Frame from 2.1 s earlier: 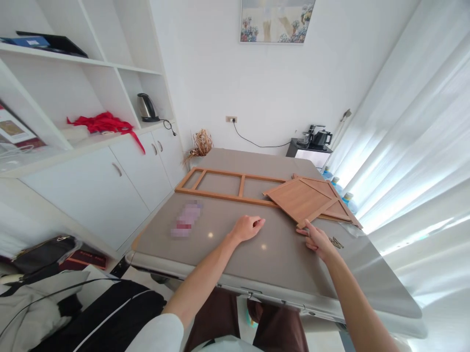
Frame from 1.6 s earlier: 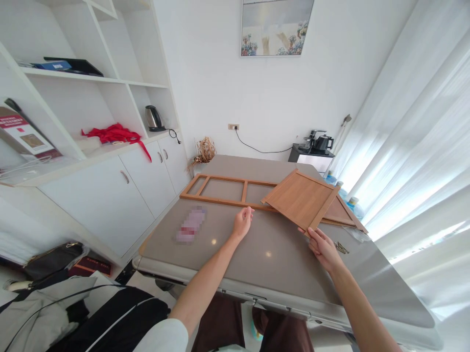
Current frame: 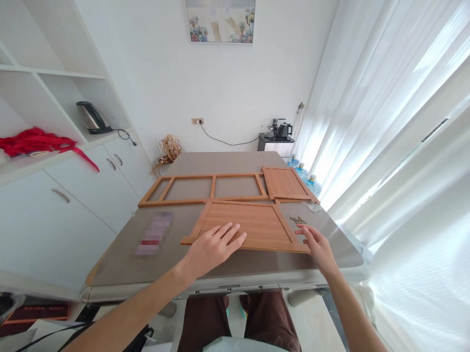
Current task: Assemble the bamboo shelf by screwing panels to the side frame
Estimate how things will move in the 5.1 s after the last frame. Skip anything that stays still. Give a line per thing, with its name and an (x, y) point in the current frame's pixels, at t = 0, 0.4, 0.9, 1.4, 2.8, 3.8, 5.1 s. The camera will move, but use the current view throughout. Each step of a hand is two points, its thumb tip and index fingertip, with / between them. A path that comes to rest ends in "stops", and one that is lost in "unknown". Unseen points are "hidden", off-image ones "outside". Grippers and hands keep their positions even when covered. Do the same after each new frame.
bamboo shelf panel: (245, 225) (239, 238) (240, 236) (240, 234) (248, 260) (277, 165) (289, 178)
bamboo ladder-like side frame: (213, 187) (213, 187) (213, 187) (213, 187) (212, 186) (208, 183) (219, 176)
left hand: (230, 241)/(247, 235) (228, 259)/(241, 250) (236, 265)/(239, 248) (232, 260)/(229, 234) (220, 203)/(222, 197) (213, 193)/(222, 193) (215, 218)/(228, 216)
right hand: (304, 228)/(298, 227) (300, 232)/(295, 231) (277, 237)/(277, 237) (283, 230)/(284, 232) (263, 289)/(264, 285) (287, 179)/(286, 178) (240, 176)/(251, 182)

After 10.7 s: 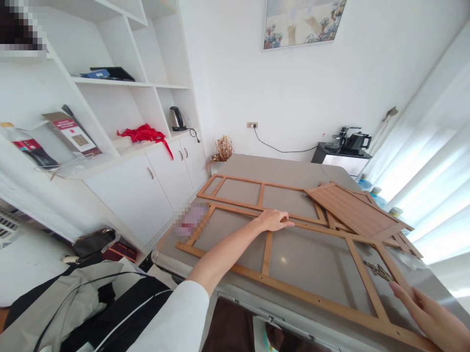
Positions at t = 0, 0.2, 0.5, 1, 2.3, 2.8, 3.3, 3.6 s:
bamboo ladder-like side frame: (267, 251) (286, 250) (319, 228) (338, 149) (304, 216) (309, 219) stops
left hand: (297, 225)/(289, 221) (321, 216)/(306, 218) (366, 169)/(339, 173) (285, 97)/(279, 124) (231, 200)/(224, 194) (241, 199)/(240, 202) (240, 202)/(237, 212) (239, 202)/(236, 213)

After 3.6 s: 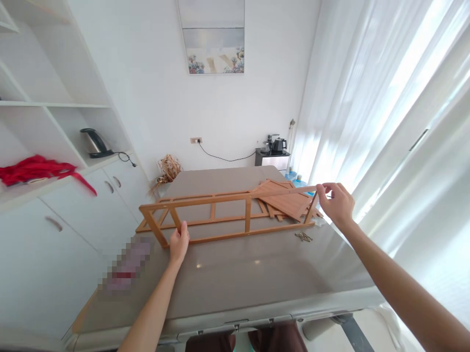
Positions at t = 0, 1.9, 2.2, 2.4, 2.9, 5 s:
bamboo shelf panel: (283, 198) hidden hidden (282, 193) (313, 161) (267, 166)
bamboo ladder-like side frame: (248, 215) (218, 282) (217, 278) (217, 275) (227, 265) (258, 254)
left hand: (186, 223)/(185, 236) (113, 291)/(109, 273) (114, 290)/(113, 271) (120, 282)/(117, 265) (140, 265)/(135, 248) (168, 269)/(167, 274)

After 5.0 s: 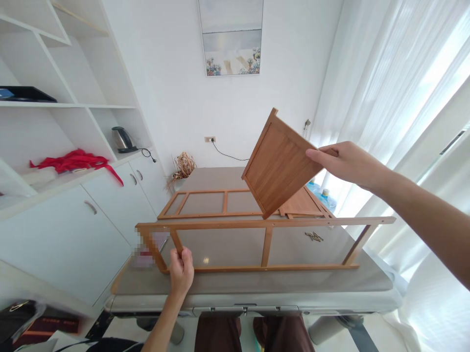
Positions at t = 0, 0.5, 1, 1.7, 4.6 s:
bamboo shelf panel: (279, 164) (260, 189) (256, 197) (252, 197) (257, 204)
bamboo ladder-like side frame: (267, 246) (265, 248) (265, 247) (268, 252) (268, 257)
left hand: (186, 250)/(185, 255) (185, 253)/(187, 260) (184, 254)/(188, 257) (264, 236)/(256, 222) (275, 241)/(269, 242)
right hand: (308, 154)/(329, 167) (276, 176)/(298, 180) (267, 189)/(283, 200) (262, 209)/(272, 220) (246, 182)/(251, 181)

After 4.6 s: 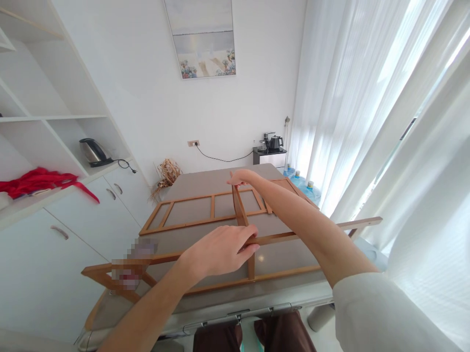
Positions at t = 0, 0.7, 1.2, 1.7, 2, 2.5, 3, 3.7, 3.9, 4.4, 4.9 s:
bamboo shelf panel: (239, 207) (251, 212) (250, 211) (239, 208) (236, 209) (236, 207) (229, 209) (233, 204) (236, 203) stops
bamboo ladder-like side frame: (251, 262) (258, 263) (256, 259) (248, 265) (245, 268) (246, 269) (243, 267) (245, 265) (244, 264) (246, 260) (247, 257)
small metal screw: hidden hidden hidden hidden (356, 193) (254, 256) hidden hidden hidden hidden hidden
left hand: (256, 245)/(252, 245) (259, 245)/(256, 247) (257, 244)/(255, 246) (257, 247)/(252, 244) (255, 252)/(252, 244) (253, 255)/(253, 243) (250, 250)/(251, 247) stops
right hand: (228, 185)/(233, 184) (342, 199)/(347, 203) (312, 233)/(310, 229) (329, 221)/(332, 223) (354, 203)/(357, 200) (264, 266)/(255, 263) (259, 257)/(252, 253) (263, 255)/(251, 250) (265, 256)/(252, 253) (267, 254)/(254, 252) (268, 252)/(255, 252)

